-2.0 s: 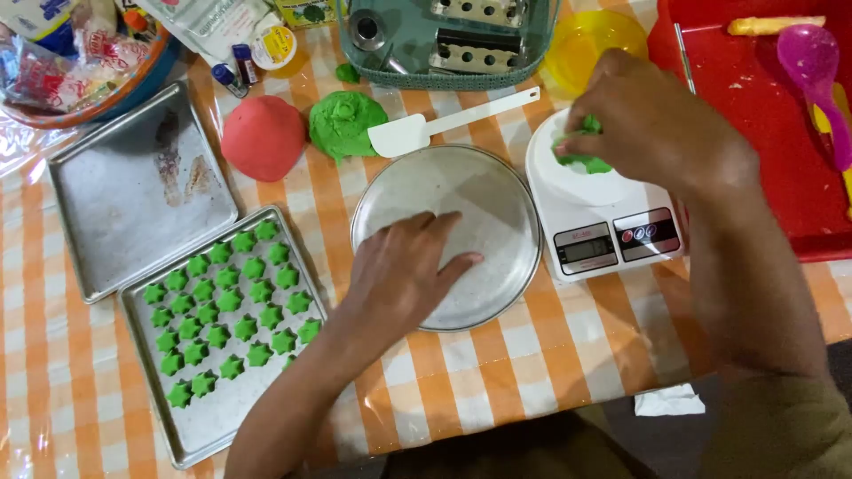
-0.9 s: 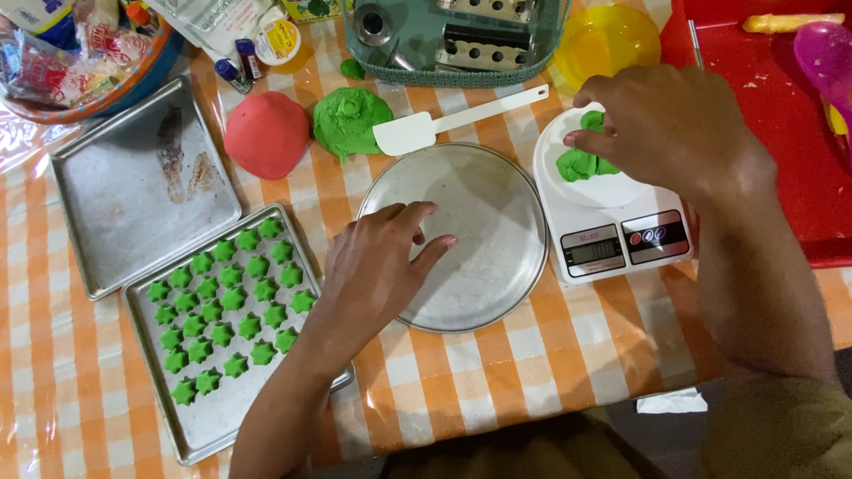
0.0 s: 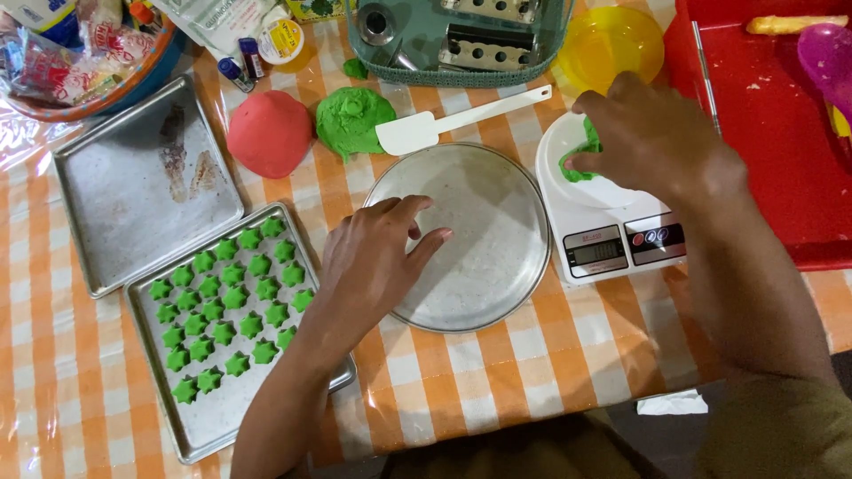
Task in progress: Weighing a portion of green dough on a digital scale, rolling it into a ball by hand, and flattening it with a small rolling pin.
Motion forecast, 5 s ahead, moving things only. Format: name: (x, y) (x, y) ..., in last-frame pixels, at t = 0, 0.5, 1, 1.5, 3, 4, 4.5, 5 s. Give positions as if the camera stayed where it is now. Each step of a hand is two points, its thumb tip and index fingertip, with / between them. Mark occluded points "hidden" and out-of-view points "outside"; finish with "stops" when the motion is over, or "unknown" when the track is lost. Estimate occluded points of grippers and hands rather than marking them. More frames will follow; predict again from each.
green dough portion: (580, 156) (576, 164) (407, 186) (430, 230) (402, 171) (438, 219) (439, 265) (414, 265)
left hand: (447, 236)/(430, 206) (439, 226)/(420, 202) (413, 173)/(430, 133) (442, 186)/(449, 185) (392, 163)/(388, 150) (477, 234)/(439, 183) (437, 204)/(457, 264) (382, 211)/(464, 167)
right hand: (567, 166)/(582, 109) (569, 171)/(593, 141) (420, 191)/(429, 166) (426, 189)/(405, 141) (439, 178)/(410, 126) (450, 224)/(468, 187) (450, 302)/(461, 258) (440, 315)/(445, 298)

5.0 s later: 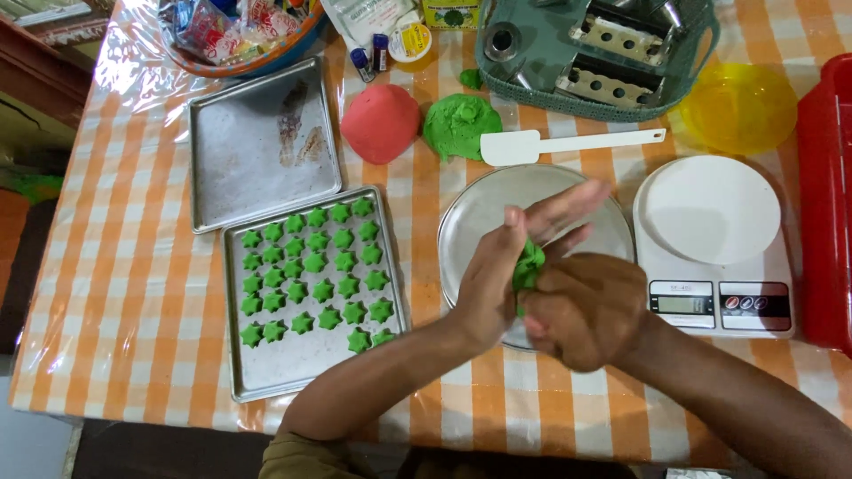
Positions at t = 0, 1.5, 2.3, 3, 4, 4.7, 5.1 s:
green dough portion: (528, 267) (572, 208) (554, 251) (529, 269) (553, 219) (568, 267) (564, 279)
left hand: (511, 210)/(592, 187) (530, 213)/(524, 153) (534, 212)/(551, 170) (568, 253)/(563, 271) (555, 238)/(551, 211) (545, 238)/(557, 213) (577, 301)/(563, 197)
right hand: (533, 323)/(533, 309) (572, 195)/(577, 167) (548, 248)/(556, 225) (557, 226)/(559, 154) (546, 236)/(571, 201) (599, 233)/(576, 241) (594, 283)/(586, 147)

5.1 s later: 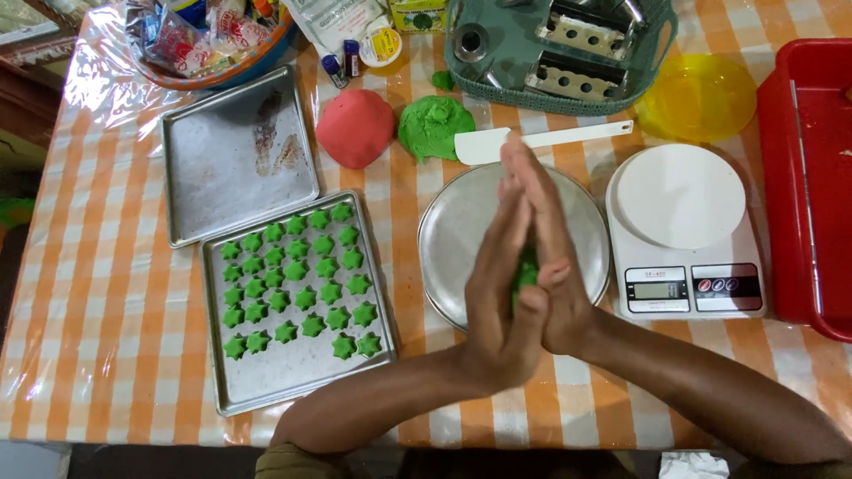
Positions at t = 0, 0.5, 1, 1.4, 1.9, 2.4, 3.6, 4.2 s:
green dough portion: (526, 273) (536, 267) (475, 248) (478, 212) (463, 199) (426, 189) (467, 273) (481, 260)
left hand: (540, 294)/(523, 193) (526, 294)/(518, 193) (483, 192)/(496, 210) (444, 185)/(465, 168) (416, 175)/(461, 160) (378, 172)/(423, 148) (434, 218)/(459, 141) (447, 249)/(472, 143)
right hand: (550, 274)/(538, 144) (591, 254)/(559, 113) (657, 55)/(670, 45) (645, 72)/(675, 97) (513, 218)/(490, 171) (485, 262)/(481, 223) (468, 334)/(481, 219) (522, 360)/(503, 213)

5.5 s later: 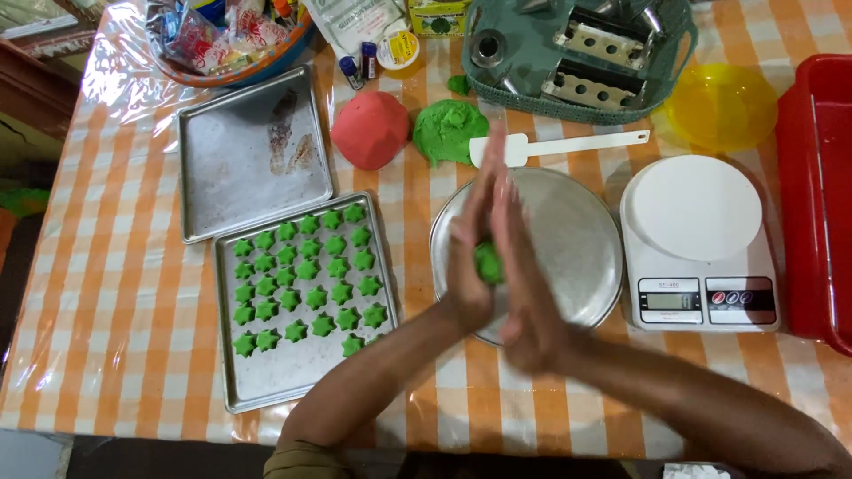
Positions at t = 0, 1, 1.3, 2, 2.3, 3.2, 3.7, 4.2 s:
green dough portion: (489, 262) (533, 214) (520, 226) (547, 249) (528, 259) (516, 300) (513, 312) (542, 266)
left hand: (449, 231)/(485, 159) (485, 206)/(537, 171) (497, 205)/(515, 156) (506, 220)/(529, 248) (505, 203)/(520, 174) (499, 256)/(493, 176) (497, 273)/(503, 167) (537, 255)/(546, 177)
right hand: (511, 335)/(499, 200) (522, 226)/(541, 122) (511, 230)/(506, 191) (566, 248)/(548, 215) (508, 246)/(536, 244) (526, 344)/(510, 220) (546, 374)/(511, 238) (512, 291)/(541, 150)

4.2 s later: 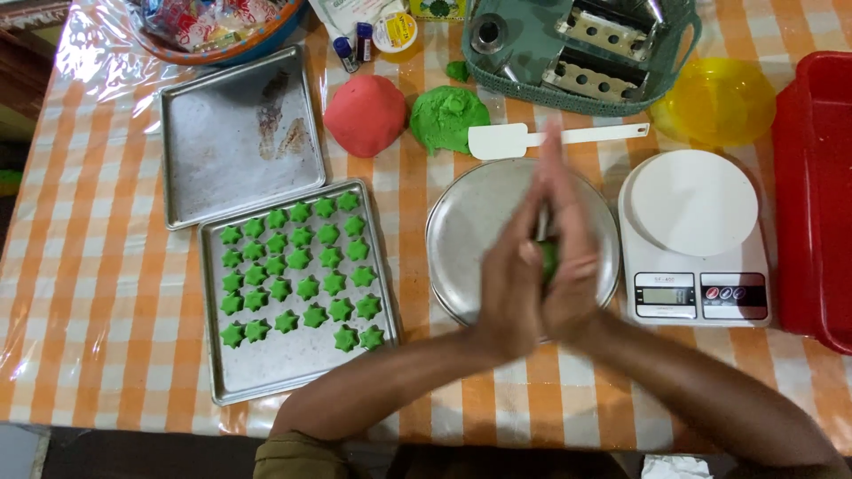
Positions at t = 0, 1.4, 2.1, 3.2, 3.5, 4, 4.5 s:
green dough portion: (547, 259) (575, 248) (520, 248) (524, 249) (519, 253) (576, 242) (537, 233)
left hand: (544, 248)/(551, 168) (526, 310)/(548, 192) (456, 208)/(504, 133) (464, 233)/(508, 135) (454, 228)/(491, 135) (527, 322)/(531, 198) (483, 249)/(499, 151)
right hand: (517, 285)/(550, 140) (659, 203)/(590, 87) (651, 171)/(568, 95) (593, 247)/(550, 133) (590, 261)/(549, 150) (626, 223)/(577, 112) (621, 177)/(577, 98)

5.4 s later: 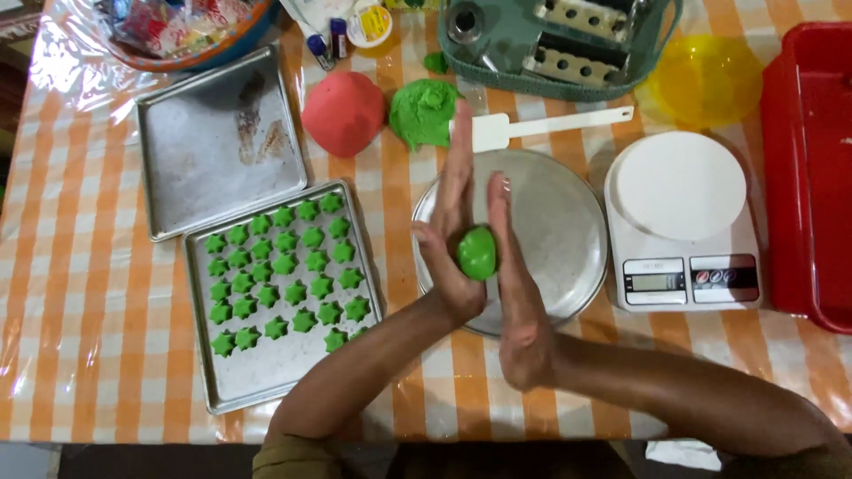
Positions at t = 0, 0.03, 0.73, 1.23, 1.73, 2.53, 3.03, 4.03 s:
green dough portion: (477, 253) (479, 250) (505, 190) (508, 210) (505, 228) stops
small steel rolling pin: hidden hidden hidden hidden hidden (804, 179) (554, 169) (496, 242)
left hand: (436, 251)/(481, 144) (423, 244)/(475, 136) (436, 157)/(519, 150) (533, 203)/(487, 149) (538, 218)/(475, 143) (573, 257)/(562, 258) (483, 251)/(481, 203) (416, 279)/(419, 244)
right hand: (625, 171)/(552, 76) (625, 173)/(552, 77) (588, 142)/(516, 105) (661, 95)/(581, 52) (655, 146)/(639, 59) (811, 233)/(828, 219) (634, 217)/(623, 195) (575, 247)/(546, 216)

